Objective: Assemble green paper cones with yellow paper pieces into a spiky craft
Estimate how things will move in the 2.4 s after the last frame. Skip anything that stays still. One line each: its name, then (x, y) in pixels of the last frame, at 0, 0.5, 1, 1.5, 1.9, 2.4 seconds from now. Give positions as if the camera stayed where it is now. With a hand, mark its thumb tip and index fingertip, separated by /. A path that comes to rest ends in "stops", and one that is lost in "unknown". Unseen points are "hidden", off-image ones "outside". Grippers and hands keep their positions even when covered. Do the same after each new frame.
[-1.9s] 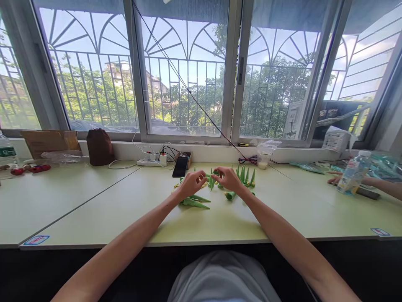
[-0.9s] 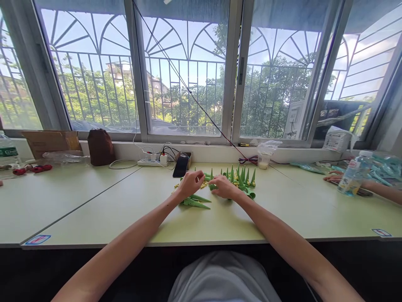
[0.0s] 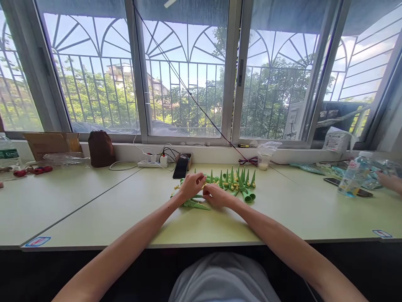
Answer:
green paper cone: (199, 197) (201, 190) (204, 182) (200, 172) (197, 167) (190, 161)
left hand: (206, 177)/(204, 183) (208, 179)/(205, 185) (209, 185)/(206, 187) (202, 175)/(198, 180) (201, 171)/(196, 177) (196, 165)/(190, 172)
right hand: (205, 197)/(205, 199) (209, 179)/(210, 182) (211, 174)/(211, 177) (203, 185)/(204, 188) (198, 203)/(198, 202) (203, 187)/(202, 189)

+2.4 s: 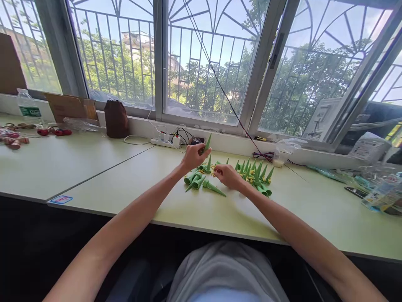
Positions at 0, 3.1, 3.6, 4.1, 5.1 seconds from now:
green paper cone: (207, 144) (209, 143) (208, 143) (205, 139) (217, 156)
left hand: (212, 150)/(204, 156) (212, 149)/(204, 154) (211, 149)/(204, 154) (210, 145)/(205, 150) (220, 162)/(212, 166)

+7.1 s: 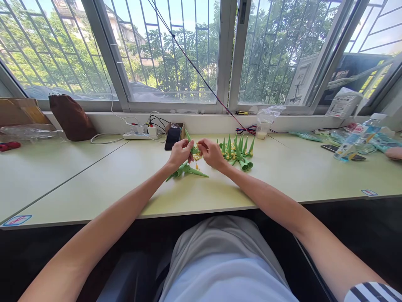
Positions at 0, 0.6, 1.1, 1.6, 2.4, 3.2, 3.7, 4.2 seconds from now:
left hand: (198, 141)/(193, 148) (197, 142)/(192, 150) (199, 147)/(195, 150) stops
right hand: (199, 145)/(197, 147) (199, 144)/(199, 147) (201, 144)/(201, 148) (201, 145)/(202, 149) (201, 144)/(205, 152) (201, 142)/(204, 153) (200, 142)/(204, 153) (201, 145)/(201, 149)

